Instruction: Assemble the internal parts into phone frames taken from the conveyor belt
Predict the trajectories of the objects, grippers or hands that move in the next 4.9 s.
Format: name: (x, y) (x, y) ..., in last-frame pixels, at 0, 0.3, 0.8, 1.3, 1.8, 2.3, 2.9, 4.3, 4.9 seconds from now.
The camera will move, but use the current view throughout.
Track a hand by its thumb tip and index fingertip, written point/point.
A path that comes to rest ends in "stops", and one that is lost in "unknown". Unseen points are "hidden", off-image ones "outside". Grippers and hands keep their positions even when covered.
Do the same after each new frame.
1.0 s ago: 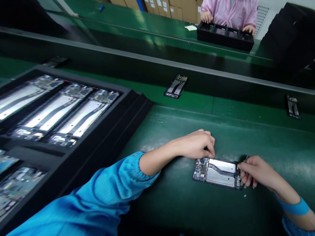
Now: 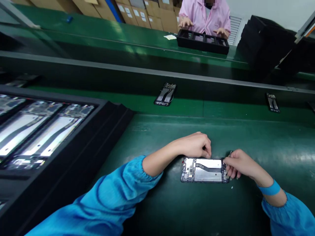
open phone frame with silver plate and black flex cable: (205, 170) (205, 170) (206, 173) (224, 172) (230, 173) (233, 173) (234, 174) (236, 104) (236, 104)
open phone frame with silver plate and black flex cable: (165, 94) (165, 94) (165, 94) (165, 94) (165, 94) (165, 94) (165, 94) (204, 113) (219, 162)
small thin metal pry tool: (229, 154) (229, 154) (230, 154) hidden hidden hidden hidden (241, 121) hidden
left hand: (208, 157)/(210, 160) (212, 156)/(213, 161) (217, 158)/(218, 160) (223, 155)/(225, 155) (225, 156)/(227, 156) (226, 157)/(228, 158) (226, 157)/(228, 159) (200, 124)/(187, 100) (215, 158)/(217, 144)
right hand: (225, 163)/(226, 171) (225, 163)/(226, 171) (224, 162)/(227, 170) (229, 155)/(226, 158) (231, 154)/(231, 161) (232, 155)/(232, 162) (233, 154)/(235, 163) (233, 120)/(232, 120) (244, 143)/(238, 143)

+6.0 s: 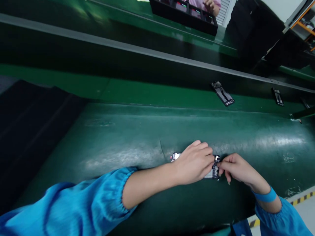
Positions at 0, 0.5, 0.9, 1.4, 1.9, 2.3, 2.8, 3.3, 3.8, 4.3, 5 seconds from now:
small thin metal pry tool: hidden hidden hidden hidden hidden (224, 154) (227, 156) (240, 164) (226, 173) (224, 162) (228, 154)
left hand: (214, 162)/(207, 165) (215, 163)/(209, 165) (214, 162)/(208, 165) (211, 159)/(206, 164) (215, 156)/(212, 158) (214, 164)/(215, 157) (205, 183)/(214, 161) (204, 181)/(213, 161) (206, 183)/(218, 161) (206, 183)/(217, 159) (206, 183)/(217, 159)
right hand: (217, 164)/(219, 176) (216, 162)/(220, 175) (216, 162)/(220, 175) (216, 159)/(221, 177) (216, 162)/(221, 178) (224, 157)/(223, 167) (232, 160)/(227, 160) (237, 166)/(237, 170) (222, 172)/(226, 181) (221, 163)/(230, 175) (220, 152)/(226, 164)

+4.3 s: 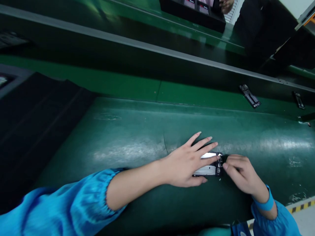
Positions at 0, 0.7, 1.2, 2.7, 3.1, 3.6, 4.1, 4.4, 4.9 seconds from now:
open phone frame with silver plate and black flex cable: (201, 164) (201, 164) (201, 162) (199, 165) (198, 167) (197, 166) (198, 166) (198, 169) (207, 164)
small thin metal pry tool: (226, 163) (231, 155) (232, 149) (225, 147) (224, 147) (223, 146) (242, 135) hidden hidden
left hand: (207, 182)/(220, 159) (207, 182)/(219, 158) (207, 180)/(217, 157) (192, 150)/(189, 154) (195, 152)/(192, 157) (209, 148)/(210, 154) (208, 152)/(205, 151) (208, 157)/(204, 152) (215, 149)/(215, 147)
right hand: (223, 163)/(232, 176) (223, 152)/(229, 164) (223, 149)/(228, 163) (217, 157)/(222, 168) (217, 156)/(220, 167) (217, 155)/(219, 166) (232, 140)/(223, 143) (228, 138)/(219, 139) (220, 145)/(221, 152)

